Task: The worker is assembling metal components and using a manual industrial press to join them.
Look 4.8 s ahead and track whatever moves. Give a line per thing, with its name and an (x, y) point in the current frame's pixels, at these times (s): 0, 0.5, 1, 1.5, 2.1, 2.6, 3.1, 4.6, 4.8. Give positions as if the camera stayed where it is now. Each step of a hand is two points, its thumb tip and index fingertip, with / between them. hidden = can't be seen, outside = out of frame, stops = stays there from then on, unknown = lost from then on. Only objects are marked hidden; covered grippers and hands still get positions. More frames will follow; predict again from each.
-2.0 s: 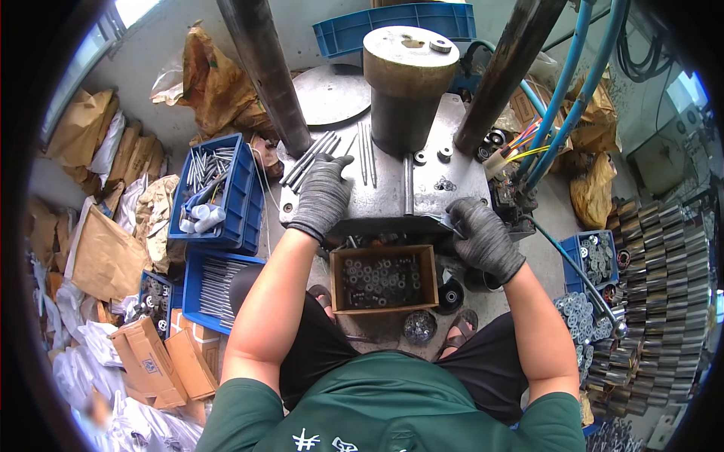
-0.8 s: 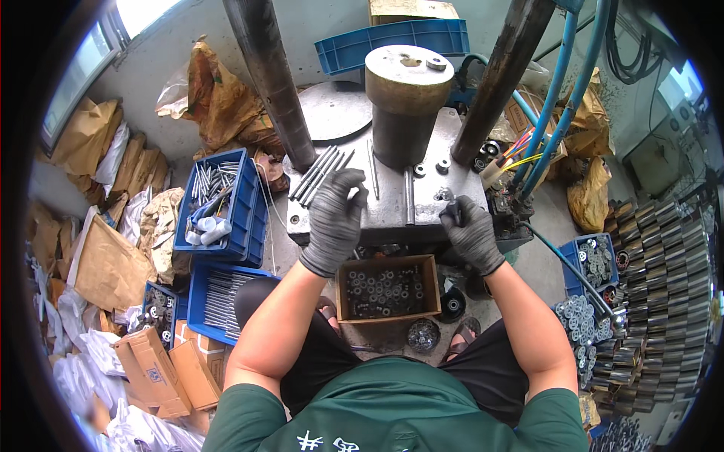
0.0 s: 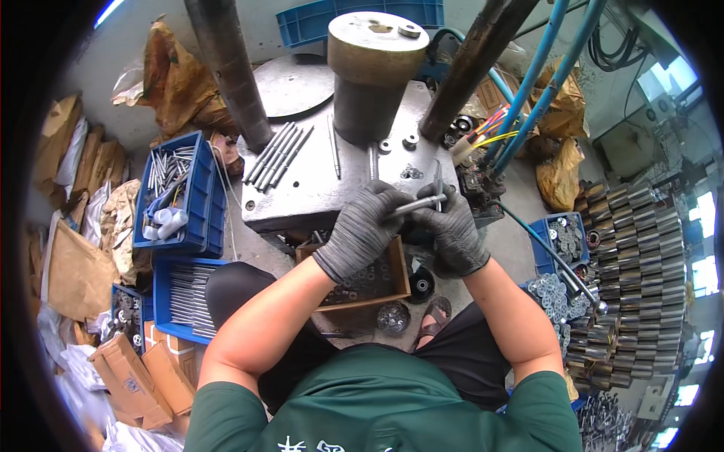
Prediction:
metal circlip pliers: (439, 186) (437, 194) (446, 173) (408, 200) (406, 203) (443, 190) (457, 192) (419, 219) (447, 200)
steel shaft: (417, 205) (397, 191) (369, 170) (355, 176) (349, 171) (373, 163) (397, 179) (376, 183) (366, 161)
left hand: (401, 215)/(405, 201) (403, 212)/(403, 208) (386, 199)/(385, 192) (374, 189)/(375, 190) (371, 186)/(367, 186) (366, 186)/(367, 174) (374, 199)/(377, 182) (355, 190)/(378, 177) (352, 177)/(366, 160)
right hand: (413, 211)/(415, 199) (417, 219)/(418, 207) (434, 184)/(440, 173) (438, 221)/(419, 187) (428, 214)/(413, 190) (445, 205)/(435, 176) (454, 210)/(448, 183) (421, 244)/(409, 210) (448, 217)/(445, 197)

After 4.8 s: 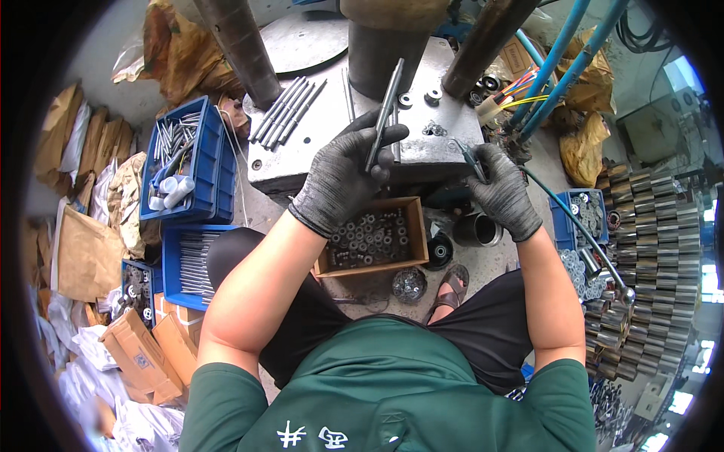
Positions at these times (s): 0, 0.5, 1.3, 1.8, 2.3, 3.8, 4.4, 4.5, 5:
metal circlip pliers: (473, 162) (453, 166) (465, 151) (445, 154) (430, 164) (461, 190) (461, 198) (461, 197) (457, 187)
steel shaft: (385, 114) (396, 103) (417, 137) (372, 114) (367, 116) (428, 178) (424, 187) (425, 185) (419, 142)
left hand: (369, 131)/(385, 114) (372, 133)/(391, 111) (420, 168)/(419, 161) (394, 144)/(396, 145) (389, 143)/(386, 142) (415, 171)/(424, 170) (416, 177)/(437, 176) (417, 175)/(438, 175) (401, 153)/(409, 147)
right hand: (473, 180)/(470, 159) (466, 175)/(462, 159) (439, 172)/(441, 149) (449, 193)/(445, 142) (455, 191)/(438, 151) (476, 216)/(458, 178) (470, 220)/(455, 184) (472, 219)/(456, 183) (468, 222)/(444, 181)

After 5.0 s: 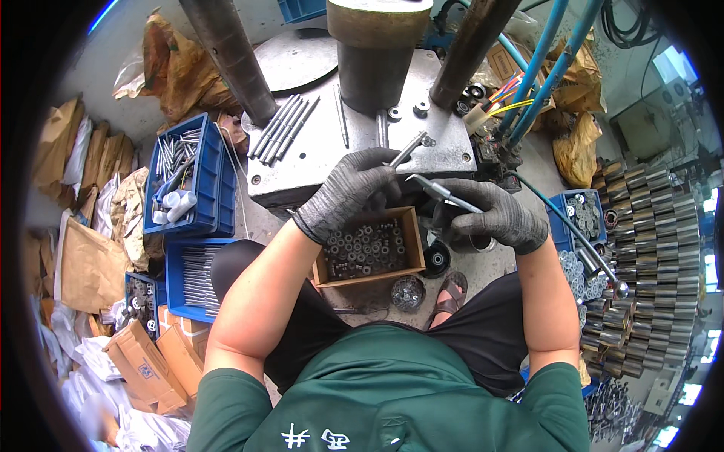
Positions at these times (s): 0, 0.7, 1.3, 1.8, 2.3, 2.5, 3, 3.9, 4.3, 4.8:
metal circlip pliers: (445, 194) (434, 169) (410, 172) (440, 158) (471, 153) (457, 159) (440, 162) (422, 173) (468, 153) (473, 174)
steel shaft: (405, 154) (312, 110) (303, 130) stops
steel shaft: (342, 116) (342, 116) (334, 137) (328, 136) (386, 136) (398, 141) (379, 141) (357, 140) (397, 138) (415, 159)
left hand: (390, 165)/(399, 158) (320, 134)/(318, 117) (346, 184)/(347, 173) (331, 131)/(325, 119) (398, 163)/(401, 155) (417, 169)/(417, 162) (399, 162)/(402, 167) (382, 155)/(384, 154) (381, 161)/(385, 150) (385, 168)/(391, 159)
right hand: (456, 227)/(432, 189) (444, 176)/(437, 160) (422, 176)/(420, 165) (434, 161)/(437, 158) (441, 165)/(446, 154) (433, 177)/(434, 165) (430, 195)/(430, 154) (449, 186)/(430, 161) (466, 174)/(462, 146) (478, 196)/(462, 164)

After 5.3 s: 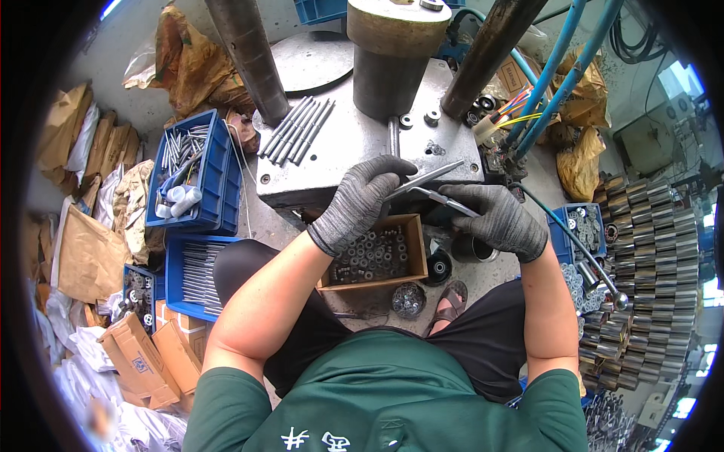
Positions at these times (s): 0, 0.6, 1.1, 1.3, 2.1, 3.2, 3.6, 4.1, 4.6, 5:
metal circlip pliers: (445, 200) (437, 206) (439, 193) (466, 173) (430, 176) (449, 163) (437, 178) (428, 182) (467, 166) (470, 176)
steel shaft: (424, 180) (422, 175) (399, 149) (386, 128) (377, 134) (407, 151) (364, 132) (368, 135) (399, 141) (408, 161)
left hand: (395, 180)/(409, 174) (388, 189)/(414, 174) (375, 159)/(400, 142) (375, 148)/(389, 129) (383, 162)/(390, 147) (418, 182)/(416, 180) (391, 161)/(392, 163) (392, 163)/(388, 165) (383, 156)/(393, 148) (391, 174)/(399, 156)
right hand: (453, 222)/(439, 192) (448, 226)/(431, 194) (441, 221)/(431, 192) (464, 192)/(464, 174) (441, 184)/(438, 170) (425, 183)/(431, 164) (452, 205)/(441, 161) (449, 190)/(436, 170) (461, 188)/(459, 158) (470, 197)/(466, 167)

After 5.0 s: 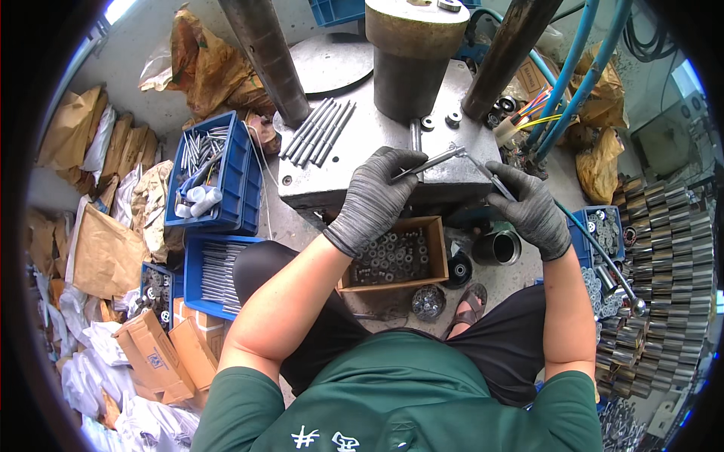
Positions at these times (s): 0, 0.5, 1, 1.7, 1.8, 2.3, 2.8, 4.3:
metal circlip pliers: (492, 179) (472, 209) (464, 206) (491, 154) (482, 152) (472, 149) stops
steel shaft: (430, 164) (444, 193) (429, 195) (383, 127) (367, 123) (349, 137) stops
left hand: (413, 177)/(421, 159) (431, 192)/(439, 187) (424, 174)/(446, 191) (365, 152)/(377, 124) (360, 147)/(367, 130) (407, 160)/(416, 138) (454, 209)/(468, 191) (373, 177)/(371, 150)
right hand: (492, 200)/(488, 170) (481, 231)/(467, 199) (471, 234)/(459, 195) (486, 167)/(495, 144) (481, 162)/(492, 139) (492, 138)/(497, 132) (454, 194)/(442, 189) (445, 291)/(443, 288)

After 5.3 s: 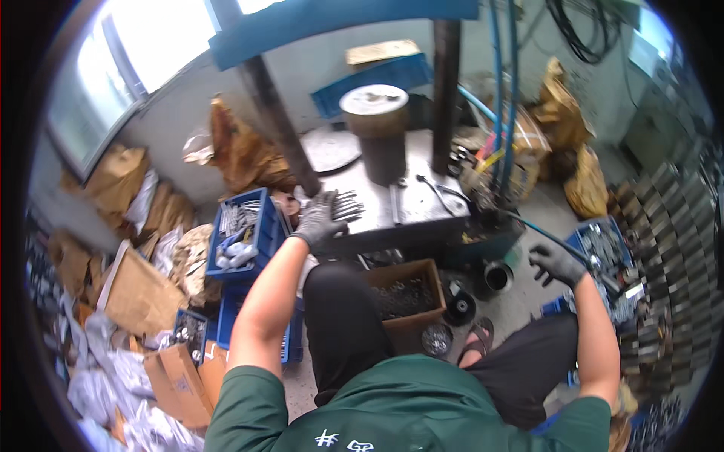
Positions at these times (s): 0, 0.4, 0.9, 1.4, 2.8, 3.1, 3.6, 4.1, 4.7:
bunch of steel shafts: (343, 207) (335, 215) (335, 223) (340, 228) (286, 172) (294, 180) (292, 175) (294, 188) (317, 211)
cardboard box of small brass-colored parts: hidden hidden hidden (520, 444) outside outside outside outside outside
left hand: (343, 226)/(333, 194) (331, 233)/(332, 195) (330, 231)/(332, 203) (338, 241)/(338, 210) (291, 163)/(293, 169) (306, 166)/(305, 172) (309, 170)/(302, 176) (308, 179)/(305, 187) (321, 194)/(319, 196)
right hand: (530, 259)/(529, 258) (513, 264)/(519, 267) (506, 251)/(509, 253) (524, 261)/(529, 263) outside outside outside outside (495, 417)/(499, 424)

